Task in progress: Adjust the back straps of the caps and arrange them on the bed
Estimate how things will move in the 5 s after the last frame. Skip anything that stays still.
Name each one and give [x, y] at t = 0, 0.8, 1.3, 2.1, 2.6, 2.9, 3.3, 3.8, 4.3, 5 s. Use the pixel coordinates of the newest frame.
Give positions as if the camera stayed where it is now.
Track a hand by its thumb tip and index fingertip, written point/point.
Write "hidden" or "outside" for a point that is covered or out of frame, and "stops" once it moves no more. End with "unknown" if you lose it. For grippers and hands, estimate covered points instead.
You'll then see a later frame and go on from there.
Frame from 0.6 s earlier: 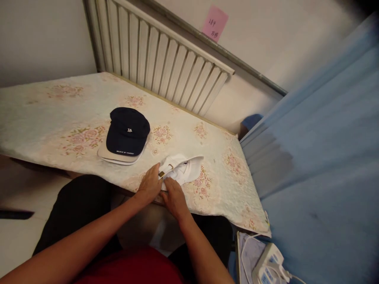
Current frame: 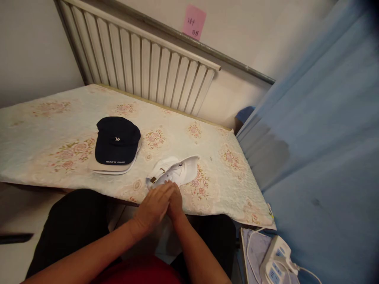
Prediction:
white baseball cap: [172, 171] [169, 174] [166, 177] [166, 176] [163, 175] [161, 175] [163, 171] [159, 172] [167, 168] [171, 167]
left hand: [165, 200]/[173, 189] [154, 191]/[160, 189] [153, 194]/[158, 191] [151, 190]/[152, 192] [152, 192]/[154, 191] [149, 191]/[148, 193] [150, 180]/[149, 182] [149, 182]/[142, 182] [157, 182]/[157, 182] [159, 175]/[160, 175]
right hand: [163, 194]/[162, 185] [159, 193]/[156, 195] [157, 195]/[154, 195] [166, 193]/[163, 185] [161, 191]/[158, 192] [157, 196]/[156, 198] [163, 191]/[160, 190] [158, 190]/[155, 187] [164, 188]/[160, 183] [164, 183]/[161, 177]

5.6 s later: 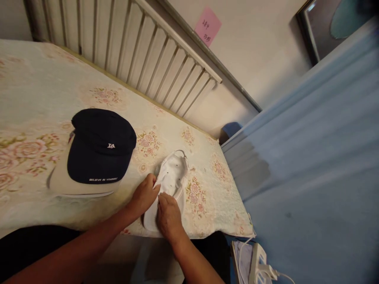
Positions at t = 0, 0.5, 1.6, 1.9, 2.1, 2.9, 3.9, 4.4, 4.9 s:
white baseball cap: [171, 181] [173, 183] [167, 191] [166, 186] [167, 186] [166, 187] [173, 187] [174, 186] [174, 183]
left hand: [157, 184]/[156, 183] [155, 188]/[155, 184] [154, 189]/[154, 185] [153, 186]/[152, 183] [154, 186]/[152, 183] [154, 189]/[152, 188] [164, 194]/[159, 193] [169, 196]/[162, 196] [171, 195]/[163, 197]
right hand: [161, 204]/[156, 195] [160, 188]/[156, 180] [166, 172]/[160, 170] [159, 173]/[154, 173] [161, 171]/[156, 169] [158, 174]/[155, 164] [170, 179]/[169, 168] [172, 180]/[171, 168] [173, 198]/[172, 187]

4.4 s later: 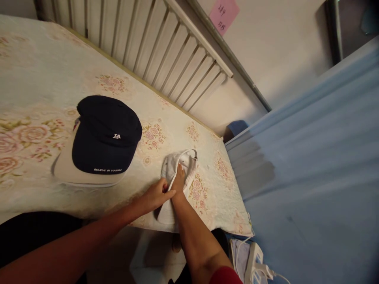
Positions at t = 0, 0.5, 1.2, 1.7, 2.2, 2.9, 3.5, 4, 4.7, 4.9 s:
white baseball cap: [177, 181] [178, 178] [180, 177] [180, 177] [180, 177] [186, 171] [167, 182] [167, 182] [169, 172] [169, 172]
left hand: [173, 191]/[165, 190] [175, 190]/[166, 191] [176, 189]/[169, 195] [173, 186]/[168, 196] [176, 190]/[172, 197] [168, 173]/[176, 176] [160, 165]/[174, 173] [162, 172]/[173, 170] [157, 161]/[166, 152] [158, 162]/[167, 154]
right hand: [175, 174]/[175, 163] [176, 193]/[175, 182] unknown

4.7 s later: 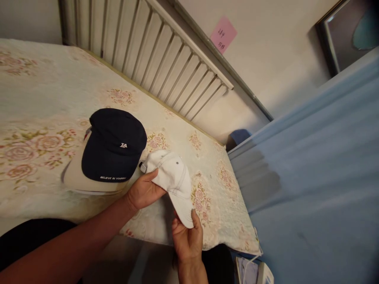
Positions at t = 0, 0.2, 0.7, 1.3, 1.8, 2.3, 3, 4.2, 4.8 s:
white baseball cap: [172, 181] [172, 181] [175, 182] [182, 186] [182, 185] [184, 185] [184, 179] [192, 186] [222, 202]
left hand: [161, 169]/[169, 161] [162, 170]/[170, 162] [167, 180]/[177, 175] [162, 172]/[169, 165] [165, 175]/[171, 168] [165, 172]/[168, 164] [165, 175]/[169, 161] [164, 176]/[178, 175] [199, 194]/[204, 188]
right hand: [190, 208]/[185, 202] [191, 210]/[185, 202] [182, 192]/[183, 180] [190, 193]/[189, 183] [192, 189]/[194, 177] [201, 193]/[196, 180] [201, 188]/[199, 177] [208, 193]/[208, 181] [244, 215]/[239, 205]

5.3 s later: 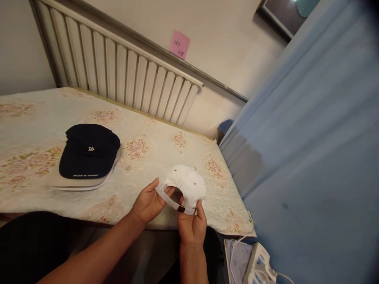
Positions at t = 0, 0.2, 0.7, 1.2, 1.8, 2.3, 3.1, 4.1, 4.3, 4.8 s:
white baseball cap: [183, 187] [183, 187] [177, 186] [178, 187] [186, 194] [171, 194] [172, 194] [173, 193] [170, 196] [166, 193]
left hand: [161, 180]/[171, 176] [163, 182]/[170, 175] [154, 177]/[165, 171] [158, 180]/[167, 172] [164, 182]/[176, 174] [165, 186]/[173, 176] [161, 186]/[169, 173] [123, 175]/[157, 172] [131, 178]/[164, 181] [129, 177]/[162, 176]
right hand: [199, 198]/[197, 191] [205, 199]/[200, 191] [197, 198]/[196, 189] [203, 206]/[191, 186] [191, 202]/[190, 196] [187, 199]/[192, 187] [181, 198]/[190, 184] [199, 200]/[197, 188] [199, 199]/[195, 190] [185, 200]/[179, 193]

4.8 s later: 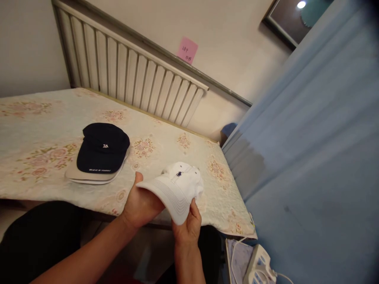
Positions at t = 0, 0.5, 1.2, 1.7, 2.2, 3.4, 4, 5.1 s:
white baseball cap: [175, 189] [165, 203] [166, 208] [171, 209] [170, 218] [165, 205] [179, 201] [168, 216]
left hand: [142, 172]/[172, 173] [147, 175]/[175, 184] [151, 180]/[175, 190] [157, 184]/[180, 193] [161, 188]/[180, 194] [158, 186]/[176, 193] [166, 188]/[176, 186] [159, 195]/[171, 191]
right hand: [192, 196]/[186, 189] [182, 197]/[173, 191] [193, 196]/[179, 189] [191, 197]/[178, 191] [187, 201]/[178, 194] [179, 226]/[178, 213] [197, 217]/[193, 201] [195, 198]/[190, 191]

